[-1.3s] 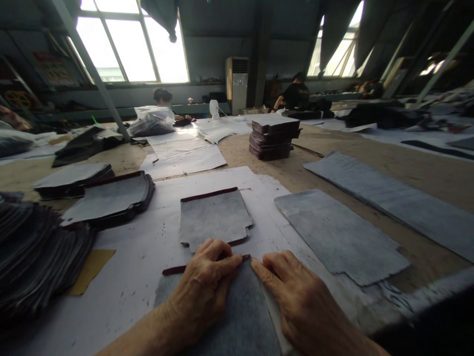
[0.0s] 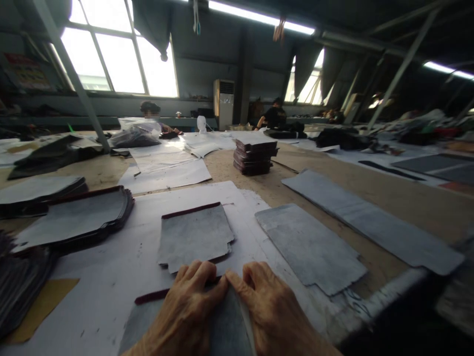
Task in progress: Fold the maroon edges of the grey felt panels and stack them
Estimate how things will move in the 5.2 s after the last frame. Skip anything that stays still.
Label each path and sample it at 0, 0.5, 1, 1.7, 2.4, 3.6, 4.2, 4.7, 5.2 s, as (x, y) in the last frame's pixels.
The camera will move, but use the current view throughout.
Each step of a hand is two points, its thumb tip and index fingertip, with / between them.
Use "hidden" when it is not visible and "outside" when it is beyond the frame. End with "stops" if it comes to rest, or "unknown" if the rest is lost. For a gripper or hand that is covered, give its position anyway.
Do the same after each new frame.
grey felt panel with maroon edge: (204, 341) (225, 316) (224, 326) (216, 323) (223, 334) (202, 284) (195, 236) (197, 237) (192, 237)
left hand: (213, 298)/(232, 281) (213, 288)/(227, 280) (213, 302)/(229, 286) (208, 297)/(217, 265) (209, 294)/(209, 307) (158, 232)/(166, 242) (162, 229)/(164, 239) (162, 231)/(160, 236) (165, 231)/(160, 230)
right hand: (251, 299)/(228, 274) (243, 292)/(230, 274) (244, 295)/(230, 284) (230, 283)/(230, 284) (246, 296)/(253, 313) unknown

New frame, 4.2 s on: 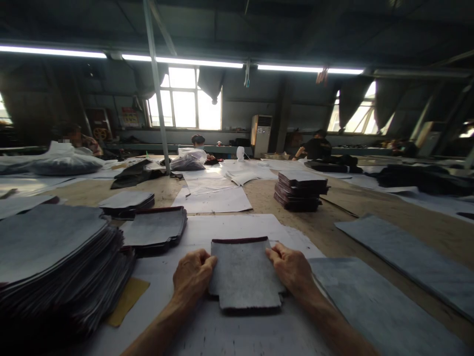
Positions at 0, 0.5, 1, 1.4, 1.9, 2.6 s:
grey felt panel with maroon edge: (378, 309) (378, 309) (378, 309) (378, 309) (378, 309) (394, 310)
left hand: (213, 256)/(213, 267) (212, 258)/(209, 263) (214, 259)/(208, 256) (207, 253)/(197, 246) (249, 301)/(255, 289) (360, 348)/(376, 348)
right hand: (270, 250)/(271, 261) (266, 249)/(272, 254) (264, 259)/(272, 261) (320, 292)/(319, 288) (375, 336)/(370, 345) outside/(380, 343)

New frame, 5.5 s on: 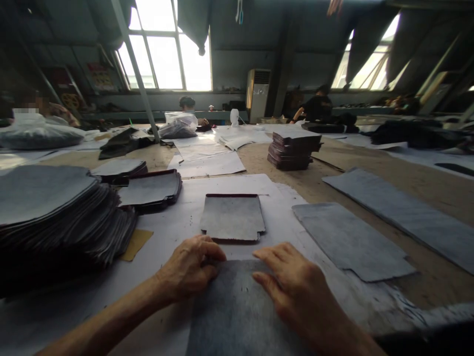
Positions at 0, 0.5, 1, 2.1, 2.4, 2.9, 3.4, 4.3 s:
grey felt panel with maroon edge: (241, 311) (247, 313) (248, 314) (241, 317) (242, 321) (245, 323) (241, 317) (258, 315)
left hand: (210, 269)/(225, 266) (222, 265)/(231, 263) (220, 266)/(241, 272) (222, 273)/(241, 276) (213, 260)/(233, 243) (212, 269)/(234, 269) (214, 271)/(231, 276) (254, 269)/(277, 268)
right hand: (258, 271)/(249, 262) (269, 265)/(260, 266) (276, 266)/(261, 275) (270, 292)/(257, 295) (268, 291)/(261, 297) (269, 292)/(261, 297) (268, 290)/(256, 292) (324, 286)/(299, 275)

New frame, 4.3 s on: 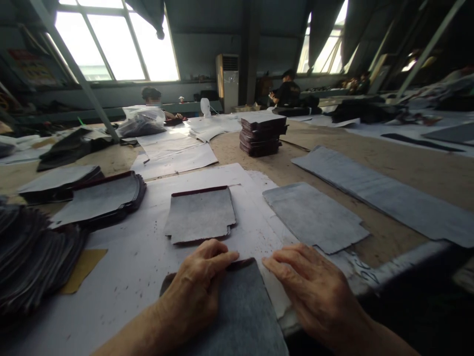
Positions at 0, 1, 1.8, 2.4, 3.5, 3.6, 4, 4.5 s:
grey felt panel with maroon edge: (226, 316) (234, 317) (226, 318) (210, 322) (189, 315) (187, 314) (184, 319) (182, 321)
left hand: (221, 267)/(245, 260) (220, 294)/(256, 265) (207, 273)/(232, 256) (179, 279)/(208, 273) (155, 285)/(178, 277) (148, 285)/(174, 272) (145, 322)/(171, 302) (149, 323)/(170, 296)
right hand: (288, 270)/(264, 264) (285, 282)/(255, 269) (278, 279)/(251, 267) (270, 256)/(249, 248) (194, 281)/(180, 290) (195, 280)/(182, 291) (191, 279)/(168, 270) (188, 282)/(163, 273)

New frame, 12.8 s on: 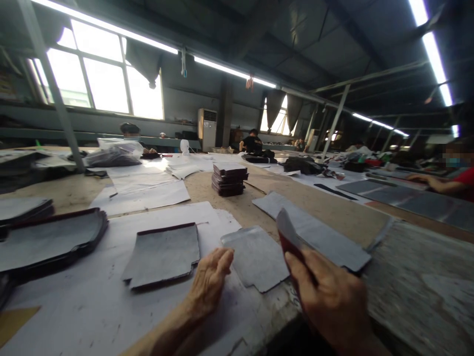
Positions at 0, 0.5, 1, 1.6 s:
grey felt panel with maroon edge: (293, 242) (174, 353) outside outside
left hand: (228, 249)/(236, 258) (150, 312)/(159, 292) (124, 333)/(142, 309) (132, 320)/(153, 300)

